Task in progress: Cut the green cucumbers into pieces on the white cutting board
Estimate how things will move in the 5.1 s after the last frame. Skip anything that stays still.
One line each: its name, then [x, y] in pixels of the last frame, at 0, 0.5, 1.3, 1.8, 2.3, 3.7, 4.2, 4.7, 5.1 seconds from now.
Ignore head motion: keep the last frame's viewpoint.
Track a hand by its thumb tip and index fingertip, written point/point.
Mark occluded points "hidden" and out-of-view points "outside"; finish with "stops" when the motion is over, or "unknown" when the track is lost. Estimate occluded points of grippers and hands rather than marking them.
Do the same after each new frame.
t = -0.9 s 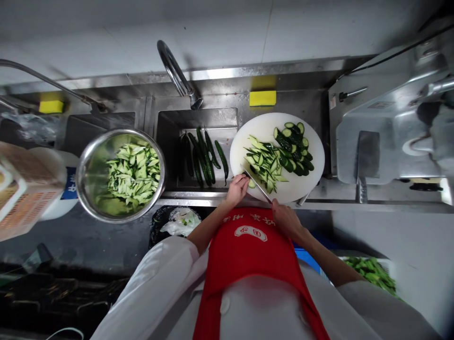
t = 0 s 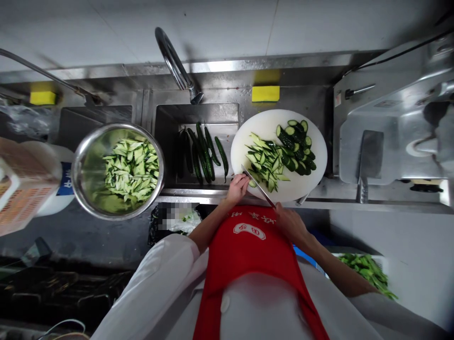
cleaver with black handle: [262, 191] [263, 191] [264, 191] [264, 190] [265, 191] [296, 193] [297, 224] [266, 198] [259, 201]
large heap of thin cucumber slices: [267, 161] [267, 161] [267, 161] [267, 161] [267, 161] [274, 162] [267, 167] stops
left hand: [249, 182]/[251, 179] [249, 181]/[252, 181] [252, 182]/[255, 179] [250, 183]/[254, 181] [249, 183]/[254, 180] [285, 204]/[296, 185] [271, 159]/[275, 148] [275, 183]/[281, 160] [275, 182]/[281, 165]
right hand: [277, 212]/[276, 211] [276, 210]/[275, 209] [279, 211]/[278, 211] [275, 208]/[276, 208] [280, 213]/[279, 210] [306, 217]/[309, 215] [297, 236]/[295, 246] [261, 204]/[260, 211] [255, 200]/[254, 207]

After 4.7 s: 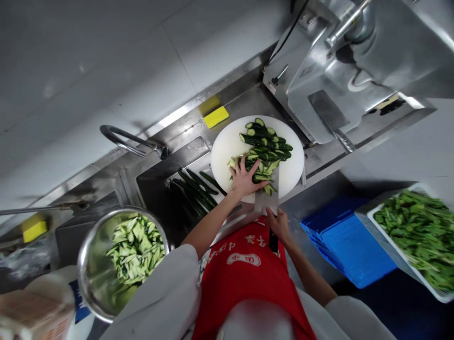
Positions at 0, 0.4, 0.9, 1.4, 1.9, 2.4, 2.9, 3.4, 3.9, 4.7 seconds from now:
cleaver with black handle: [268, 200] [263, 206] [268, 200] [215, 209] [145, 252] [155, 250] [356, 161] [380, 162] [333, 191] [274, 201]
large heap of thin cucumber slices: [255, 173] [254, 171] [261, 166] [188, 173] [129, 252] [134, 252] stops
small handful of thin cucumber slices: hidden hidden hidden [245, 162] [245, 162] [245, 162] [245, 162] [245, 161] [255, 175] [255, 170]
left hand: [267, 182]/[258, 160] [266, 181]/[261, 164] [275, 172]/[271, 157] [192, 183]/[173, 169] [124, 258]/[122, 255] [107, 270]/[107, 262] [294, 183]/[302, 182] [264, 168]/[263, 164] [249, 174]/[246, 167] [259, 174]/[247, 163]
right hand: [267, 208]/[270, 215] [259, 208]/[263, 215] [268, 205]/[272, 212] [217, 217]/[224, 218] [150, 257]/[149, 256] [166, 256]/[176, 249] [336, 189]/[357, 201] [364, 183]/[371, 193] [342, 206]/[350, 215] [272, 213]/[279, 219]

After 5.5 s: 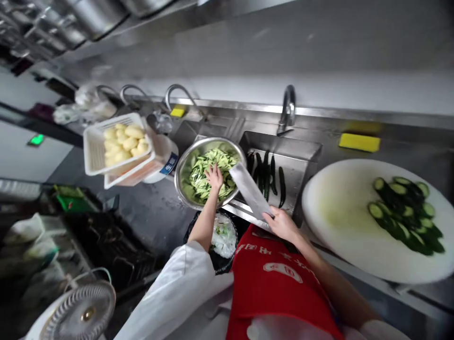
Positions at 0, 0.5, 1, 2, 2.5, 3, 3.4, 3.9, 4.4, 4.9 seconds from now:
cleaver with black handle: [255, 196] [382, 256] [400, 293] [372, 239] [370, 240] [371, 242] [363, 237] [362, 238] [361, 234] [360, 234]
cucumber chunk: hidden hidden [347, 207] [347, 219] [342, 217] [344, 219] stops
left hand: [217, 169]/[216, 164] [289, 169]/[293, 168] [357, 215]/[355, 207] [347, 224]/[355, 221] [346, 216]/[338, 210] [350, 222]/[349, 224] [349, 222]/[350, 224] [348, 222]/[349, 224] [344, 223]/[347, 224] [344, 223]/[348, 224]
right hand: [265, 214]/[269, 220] [404, 297]/[404, 299] [428, 336]/[421, 339] [395, 270]/[393, 274] [388, 270]/[387, 273] [393, 279]/[389, 280] [386, 274]/[383, 275] [381, 269]/[379, 271] stops

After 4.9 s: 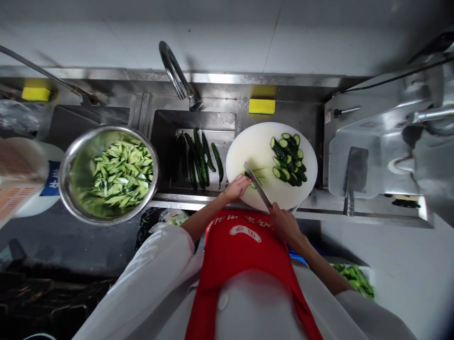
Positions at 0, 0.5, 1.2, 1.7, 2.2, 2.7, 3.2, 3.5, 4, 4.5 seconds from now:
cleaver with black handle: [260, 190] [260, 191] [260, 193] [260, 194] [262, 203] [274, 194] [263, 193] [261, 193] stops
cucumber chunk: [252, 182] [251, 182] [250, 183] [250, 182] [256, 180] [262, 177] [268, 175] stops
cucumber chunk: hidden hidden hidden [277, 173] [283, 172] [248, 169] [249, 181] stops
left hand: [249, 185]/[254, 184] [247, 186]/[252, 184] [247, 186]/[252, 185] [248, 187]/[252, 186] [280, 173]/[284, 174] [259, 175]/[255, 169] [251, 185]/[252, 184] [252, 185]/[254, 184] [250, 186]/[254, 184] [248, 187]/[251, 185]
right hand: [270, 211]/[272, 213] [269, 209]/[271, 211] [272, 212]/[274, 213] [271, 211]/[273, 212] [274, 218]/[274, 218] [281, 212]/[281, 213] [275, 216]/[275, 215] [275, 217]/[274, 214] [271, 213]/[271, 212] [269, 213]/[270, 211]

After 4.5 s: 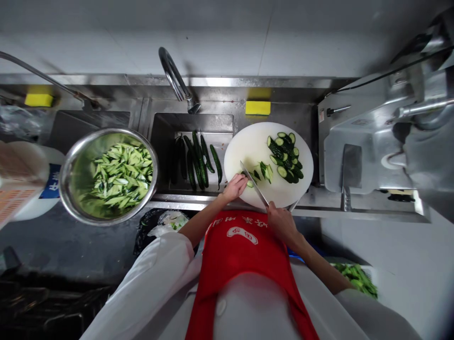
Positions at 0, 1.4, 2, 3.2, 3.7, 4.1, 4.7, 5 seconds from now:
cleaver with black handle: [257, 188] [255, 190] [257, 191] [267, 192] [262, 193] [260, 192] stops
cucumber chunk: [248, 180] [246, 180] [247, 179] [262, 172] stops
cucumber chunk: [282, 171] [282, 171] [282, 171] [246, 151] [248, 180] stops
left hand: [247, 184]/[250, 182] [243, 185]/[248, 182] [243, 184]/[248, 182] [252, 154]/[247, 149] [249, 181]/[250, 182] [248, 182]/[251, 181] stops
right hand: [268, 208]/[269, 206] [267, 208]/[268, 210] [270, 211]/[271, 212] [275, 211]/[277, 212] [274, 213]/[274, 212] [272, 214]/[272, 212] stops

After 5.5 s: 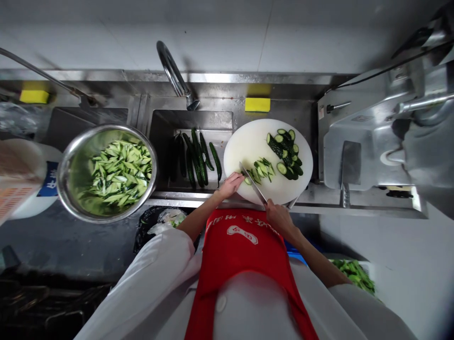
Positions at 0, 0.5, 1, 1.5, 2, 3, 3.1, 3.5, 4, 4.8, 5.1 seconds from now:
cleaver with black handle: [256, 189] [257, 189] [257, 190] [257, 189] [261, 191] [258, 188] [258, 189] [257, 187] [255, 185] [248, 180] [249, 181]
cucumber chunk: [246, 178] [247, 179] [246, 179] [246, 177] [259, 169] hidden hidden hidden hidden hidden hidden
left hand: [242, 182]/[247, 180] [240, 183]/[247, 180] [243, 183]/[247, 180] [242, 182]/[247, 180] [250, 162]/[253, 159] [246, 176]/[237, 171] [245, 177]/[240, 173] [246, 178]/[248, 177] [244, 178]/[247, 177] stops
right hand: [266, 206]/[268, 207] [269, 207]/[270, 208] [268, 206]/[270, 208] [269, 207]/[271, 209] [273, 210]/[275, 211] [269, 208]/[269, 209] [268, 208]/[269, 208] [268, 208]/[269, 207] [263, 203]/[265, 203] stops

